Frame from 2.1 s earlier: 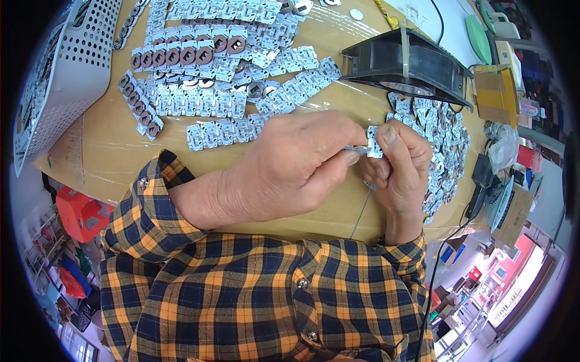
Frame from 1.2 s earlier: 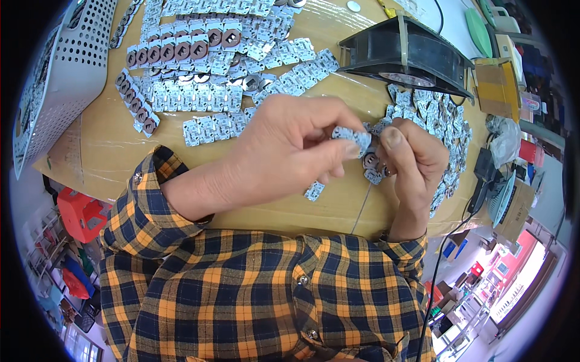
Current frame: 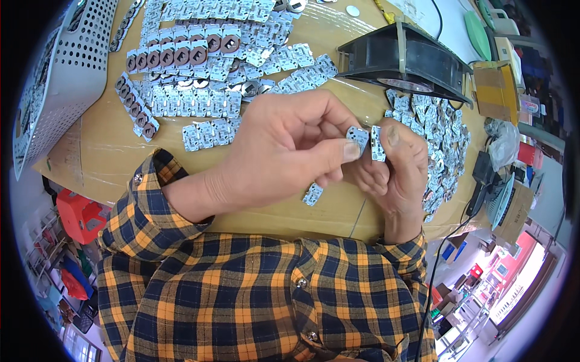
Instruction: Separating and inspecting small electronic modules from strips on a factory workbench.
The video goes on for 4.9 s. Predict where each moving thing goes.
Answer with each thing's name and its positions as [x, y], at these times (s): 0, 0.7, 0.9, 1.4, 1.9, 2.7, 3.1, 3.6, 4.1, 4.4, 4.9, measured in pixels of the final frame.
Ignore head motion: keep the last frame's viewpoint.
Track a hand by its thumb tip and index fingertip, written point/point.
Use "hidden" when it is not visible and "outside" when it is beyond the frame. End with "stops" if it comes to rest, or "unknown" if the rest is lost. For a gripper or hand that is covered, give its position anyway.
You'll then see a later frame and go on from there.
short strip of pale blue modules: [357, 140] [353, 137] [353, 140] [355, 137] [359, 166] [367, 155] [367, 146] [363, 146] hidden hidden hidden
strip of pale blue modules: [300, 81] [300, 81] [300, 81] [300, 81] [300, 81] [300, 81] [300, 81] [300, 81] [314, 67] [315, 72] [297, 158]
small pale blue module: [378, 144] [367, 140] [366, 143] hidden hidden hidden hidden hidden hidden hidden hidden
left hand: [350, 149]/[356, 140] [340, 142]/[345, 133] [342, 141]/[350, 136] [345, 142]/[353, 137] [348, 161]/[350, 157] [360, 147]/[356, 158] [359, 133]/[356, 145] [345, 157]/[349, 144] [306, 109]/[307, 93] [297, 115]/[301, 94] [287, 131]/[301, 123]
right hand: [392, 126]/[380, 160] [379, 126]/[373, 159] [378, 126]/[372, 158] [371, 145]/[379, 165] [377, 148]/[375, 155] [382, 134]/[367, 168] [385, 131]/[366, 162] [378, 129]/[364, 162] [403, 118]/[390, 140] [385, 123]/[379, 144] [391, 122]/[378, 139]

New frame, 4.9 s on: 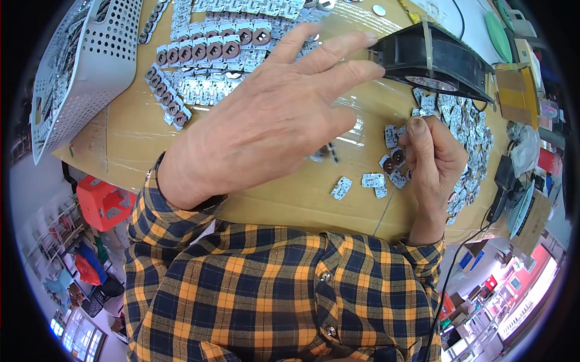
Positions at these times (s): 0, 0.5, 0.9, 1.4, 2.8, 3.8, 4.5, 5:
strip of pale blue modules: [326, 152] [362, 153] [353, 156] [367, 155] [378, 140] [360, 150] [366, 125] [372, 138]
left hand: [316, 126]/[330, 119] [363, 161]/[367, 151] [357, 164]/[357, 156] [378, 160]/[374, 162] [364, 145]/[375, 135] [375, 153]/[374, 146] [361, 131]/[375, 117] [362, 141]/[377, 130]
right hand: [417, 121]/[404, 138] [409, 144]/[399, 167] [390, 154]/[387, 171] [403, 136]/[397, 169] [408, 138]/[405, 155] [397, 148]/[389, 166] [399, 127]/[389, 152] [401, 126]/[391, 147]

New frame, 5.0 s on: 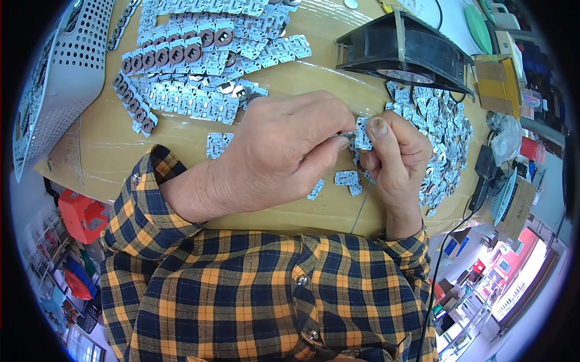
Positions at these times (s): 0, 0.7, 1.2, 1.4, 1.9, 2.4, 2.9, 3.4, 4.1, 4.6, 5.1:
strip of pale blue modules: [343, 136] [324, 129] [331, 134] [330, 132] [330, 136] [325, 122] [341, 117] [351, 124] [335, 122] [351, 136] [344, 143]
small pale blue module: hidden hidden hidden hidden hidden [376, 134] [356, 143] [367, 130] [382, 130] [368, 135] hidden
left hand: [334, 138]/[349, 126] [335, 134]/[347, 120] [346, 138]/[359, 125] [343, 137]/[357, 124] [350, 138]/[348, 124] [347, 124]/[347, 119] [332, 121]/[348, 106] [335, 127]/[356, 112] [337, 130]/[351, 111] [335, 138]/[354, 125] [348, 149]/[359, 141]
right hand: [376, 121]/[366, 143] [379, 141]/[380, 150] [382, 139]/[372, 158] [386, 140]/[375, 158] [364, 143]/[364, 154] [387, 124]/[378, 151] [365, 132]/[361, 155] [376, 123]/[372, 147] [399, 119]/[386, 144] [380, 123]/[370, 150] [388, 128]/[386, 141]

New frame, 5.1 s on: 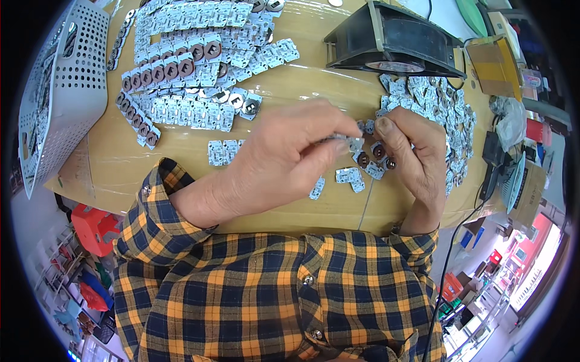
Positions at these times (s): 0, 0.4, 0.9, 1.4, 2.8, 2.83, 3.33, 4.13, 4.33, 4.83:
strip of pale blue modules: [340, 140] [335, 133] [342, 124] [339, 128] [344, 134] [346, 134] [359, 155] [349, 128] stops
left hand: [344, 146]/[354, 137] [342, 137]/[349, 125] [336, 126]/[334, 120] [335, 129]/[343, 114] [334, 140]/[342, 125] [334, 140]/[342, 126] [344, 154]/[358, 147] [343, 120]/[349, 127] [346, 129]/[351, 123] [335, 133]/[345, 118]
right hand: [384, 121]/[385, 135] [368, 135]/[363, 150] [370, 123]/[363, 140] [380, 116]/[367, 143] [376, 116]/[378, 137] [377, 119]/[380, 138] [384, 129]/[380, 136] [383, 112]/[371, 148] [386, 112]/[373, 145] [375, 118]/[364, 150]

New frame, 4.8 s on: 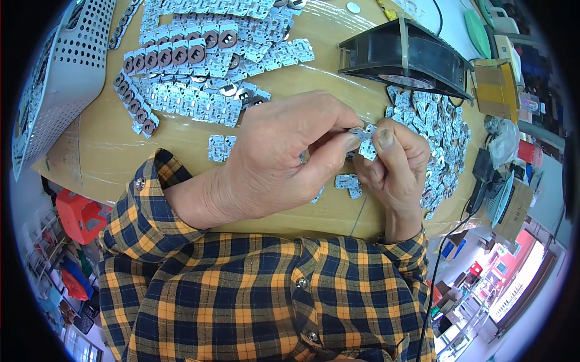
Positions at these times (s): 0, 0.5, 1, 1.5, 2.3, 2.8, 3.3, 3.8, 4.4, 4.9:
strip of pale blue modules: [358, 134] [359, 137] [371, 149] [365, 151] [370, 144] hidden hidden hidden hidden hidden
strip of pale blue modules: [221, 148] [221, 148] [221, 148] [221, 148] [221, 148] [221, 148] [276, 155] [306, 191] [338, 190] [360, 144]
small pale blue module: hidden hidden hidden hidden hidden hidden hidden hidden [371, 169] [377, 137]
left hand: [343, 139]/[355, 125] [346, 141]/[361, 131] [352, 157]/[359, 149] [355, 151]/[356, 145] [366, 149]/[358, 132] [358, 187]/[351, 174] [261, 164]/[267, 139] [304, 191]/[308, 165] [346, 174]/[344, 165] [346, 140]/[360, 124]
right hand: [382, 128]/[367, 158] [385, 123]/[376, 155] [399, 124]/[387, 147] [383, 136]/[369, 155] [394, 121]/[376, 157] [407, 116]/[392, 140] [328, 194]/[331, 199] [349, 164]/[345, 170] [379, 163]/[363, 188] [393, 128]/[377, 154]

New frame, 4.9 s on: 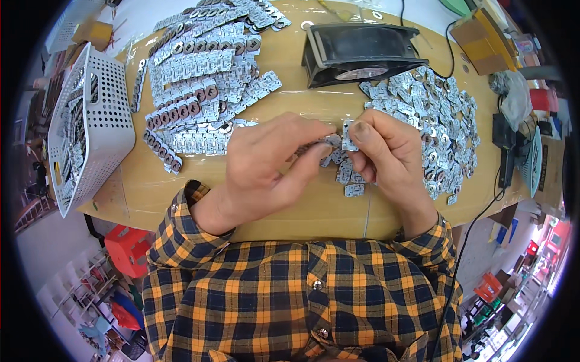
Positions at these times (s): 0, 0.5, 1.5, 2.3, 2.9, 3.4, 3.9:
strip of pale blue modules: [319, 145] [328, 137] [304, 138] [306, 149] [296, 139] [316, 144] [294, 143]
left hand: [319, 145]/[323, 128] [316, 145]/[324, 126] [312, 142]/[321, 127] [321, 155]/[322, 141] [319, 143]/[317, 126] [307, 146]/[319, 133] [312, 143]/[322, 131]
right hand: [360, 122]/[358, 149] [353, 130]/[351, 152] [365, 117]/[364, 131] [341, 145]/[349, 160] [357, 118]/[355, 149] [349, 131]/[352, 156] [352, 128]/[359, 150]

